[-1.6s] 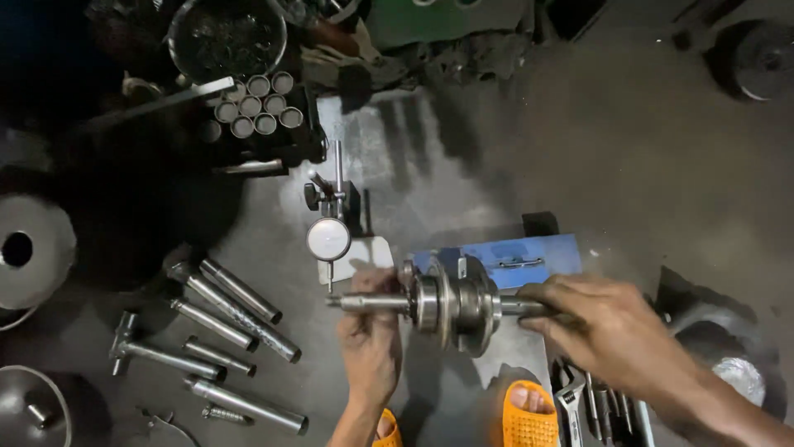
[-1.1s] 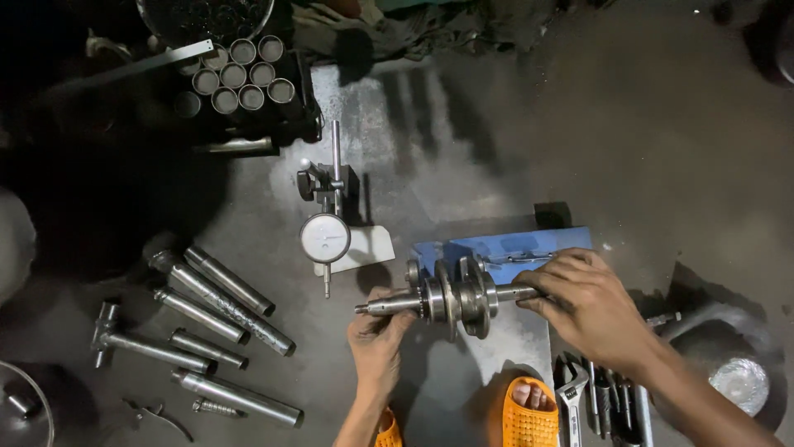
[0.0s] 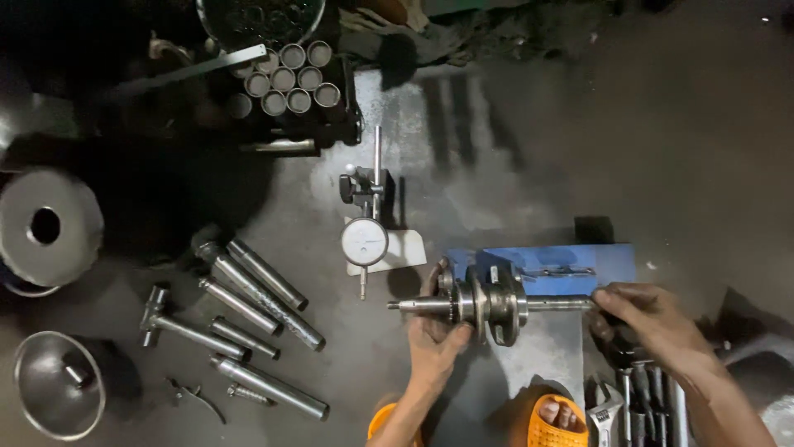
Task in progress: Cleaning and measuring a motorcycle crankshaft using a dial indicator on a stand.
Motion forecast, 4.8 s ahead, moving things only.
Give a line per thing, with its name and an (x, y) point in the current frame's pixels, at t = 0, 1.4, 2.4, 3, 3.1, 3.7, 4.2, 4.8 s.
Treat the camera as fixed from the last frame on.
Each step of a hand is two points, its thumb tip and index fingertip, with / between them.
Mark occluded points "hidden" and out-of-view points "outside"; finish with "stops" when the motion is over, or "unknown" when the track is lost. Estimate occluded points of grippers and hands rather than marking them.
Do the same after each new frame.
dial indicator on stand: (367, 221) (367, 221) (364, 221) (416, 214) (415, 214) (416, 220) stops
left hand: (471, 328)/(439, 269) (470, 332)/(437, 268) (357, 207)/(357, 163) (402, 202)/(390, 153) (405, 202)/(390, 152) (401, 210)/(392, 158) stops
right hand: (596, 297)/(594, 321) (605, 300)/(596, 300) (592, 322)/(591, 284) (609, 299)/(600, 305) (607, 300)/(601, 304) (604, 304)/(604, 318) (598, 326)/(598, 300) (611, 308)/(599, 302)

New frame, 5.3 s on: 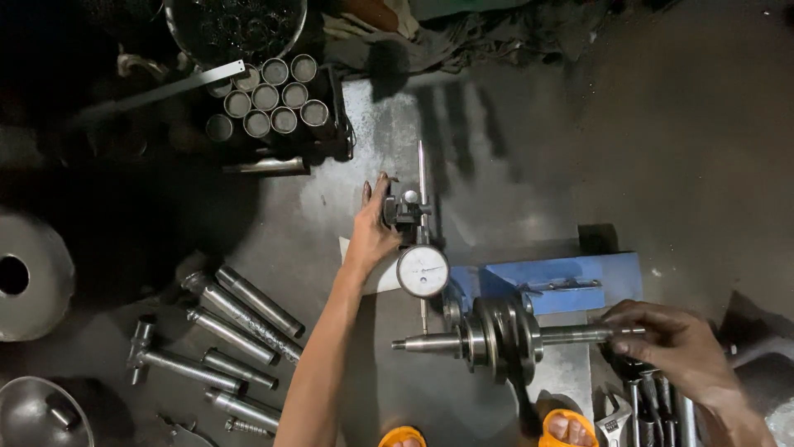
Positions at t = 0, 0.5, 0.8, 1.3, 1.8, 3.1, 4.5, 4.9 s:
steel crankshaft with connecting rod: (500, 338) (503, 342) (503, 342) (502, 341) (501, 341) (497, 341) outside outside
dial indicator on stand: (417, 246) (417, 247) (417, 248) (416, 247) (417, 247) (430, 257) stops
left hand: (401, 226)/(391, 179) (401, 228)/(392, 179) (405, 231)/(393, 180) (404, 231)/(391, 177) (401, 230)/(391, 178) (433, 364)/(446, 355) (530, 375)/(538, 345) outside/(651, 440)
right hand: (616, 351)/(612, 323) (619, 341)/(612, 338) (616, 351)/(612, 328) (625, 333)/(612, 333) (621, 349)/(614, 316) (617, 344)/(609, 339) outside outside

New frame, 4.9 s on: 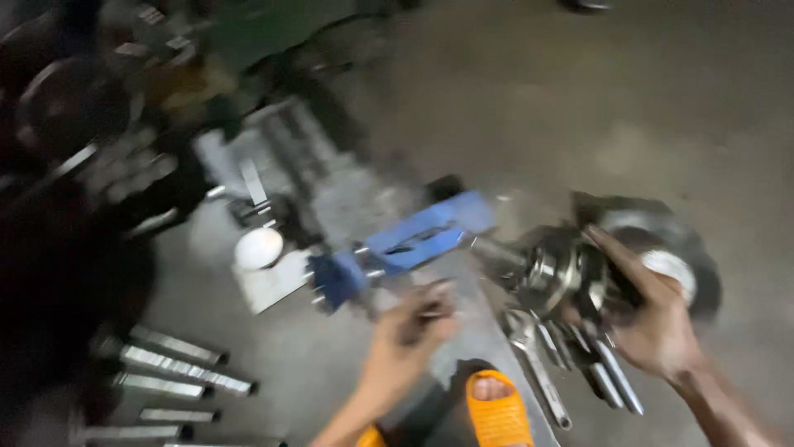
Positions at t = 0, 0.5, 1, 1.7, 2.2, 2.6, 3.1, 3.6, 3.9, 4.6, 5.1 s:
steel crankshaft with connecting rod: (564, 276) (358, 296) (364, 287) (367, 292) (376, 294) (377, 294) (374, 293) (372, 293) (372, 293) (373, 291) (361, 282)
left hand: (445, 332)/(441, 302) (316, 328)/(310, 318) (331, 322)/(327, 316) (340, 325)/(317, 295) (341, 318)/(317, 285) (350, 320)/(333, 295) (340, 317)/(317, 286) (342, 317)/(324, 289) (339, 317)/(319, 286) (348, 323)/(319, 291) (332, 351)/(313, 330)
right hand: (575, 317)/(597, 235) (408, 285)/(391, 272) (407, 277)/(385, 258) (459, 253)/(456, 241) (469, 256)/(466, 259) (470, 271)/(462, 243) (465, 258)/(465, 257) (464, 271)/(456, 246) (461, 253)/(459, 249) (463, 255)/(463, 251) (440, 267)/(429, 227)

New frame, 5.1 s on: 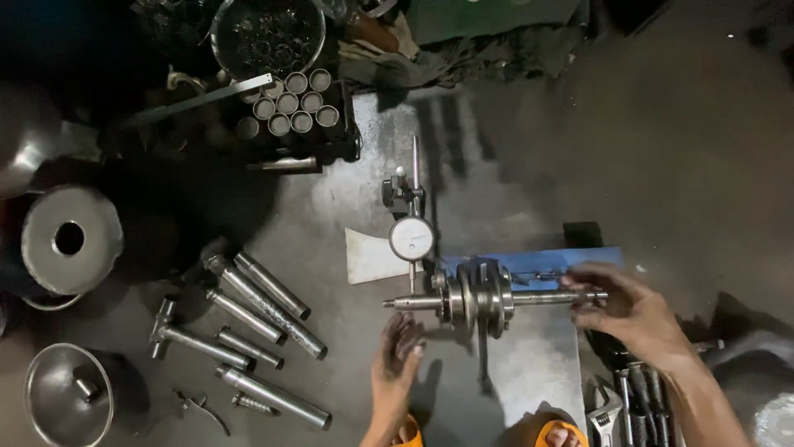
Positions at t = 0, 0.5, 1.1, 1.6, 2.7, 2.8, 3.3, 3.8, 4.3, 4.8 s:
steel crankshaft with connecting rod: (478, 299) (480, 305) (522, 443) (488, 354) (493, 308) stops
left hand: (422, 353)/(404, 321) (359, 352)/(351, 329) (480, 303)/(540, 326) (424, 341)/(432, 316) (448, 327)/(433, 303) (463, 335)/(439, 303) (470, 329)/(448, 289) (469, 330)/(458, 305) (469, 329)/(457, 305) (469, 329)/(451, 295)
right hand: (577, 321)/(575, 273) (478, 289)/(471, 254) outside/(540, 444) (548, 396)/(539, 363) (554, 320)/(548, 287) (571, 302)/(567, 307) (568, 316)/(573, 302) (566, 314)/(569, 301) (565, 309)/(563, 305) (574, 312)/(566, 280)

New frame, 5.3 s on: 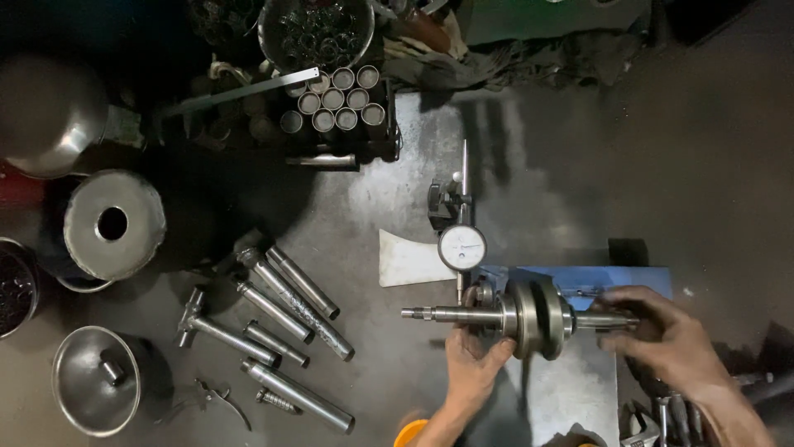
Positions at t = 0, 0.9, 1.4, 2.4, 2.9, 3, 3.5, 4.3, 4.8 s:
steel crankshaft with connecting rod: (536, 318) (535, 317) (522, 313) (548, 321) (544, 404) (472, 430) outside outside outside
left hand: (513, 346)/(489, 300) (508, 349)/(493, 314) (472, 345)/(470, 334) (458, 353)/(444, 321) outside/(307, 427) outside/(319, 425) outside outside outside
right hand: (609, 345)/(607, 302) (609, 331)/(609, 315) (600, 323)/(592, 314) (532, 360)/(561, 283) (512, 356)/(498, 336) unknown

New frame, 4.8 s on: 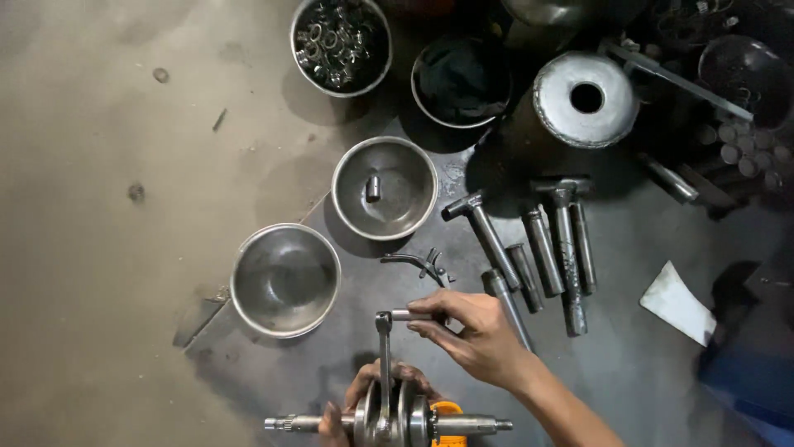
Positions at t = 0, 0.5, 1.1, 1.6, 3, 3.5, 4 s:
steel crankshaft with connecting rod: (392, 418) (394, 434) (409, 430) (456, 432) (540, 333) (640, 83) (634, 85)
steel piston pin: (411, 315) (404, 330) (410, 330) (458, 334) (603, 256) (684, 33) (661, 52)
left hand: (328, 402)/(386, 375) (330, 421)/(389, 392) (371, 417)/(405, 386) (414, 408)/(454, 387) (498, 297)/(538, 290) (430, 347)/(432, 308) (411, 361)/(414, 344)
right hand: (414, 331)/(411, 312) (410, 347)/(405, 327) (421, 346)/(402, 323) (468, 359)/(430, 324) (584, 278)/(582, 264) (687, 54)/(707, 24) (661, 62)/(683, 40)

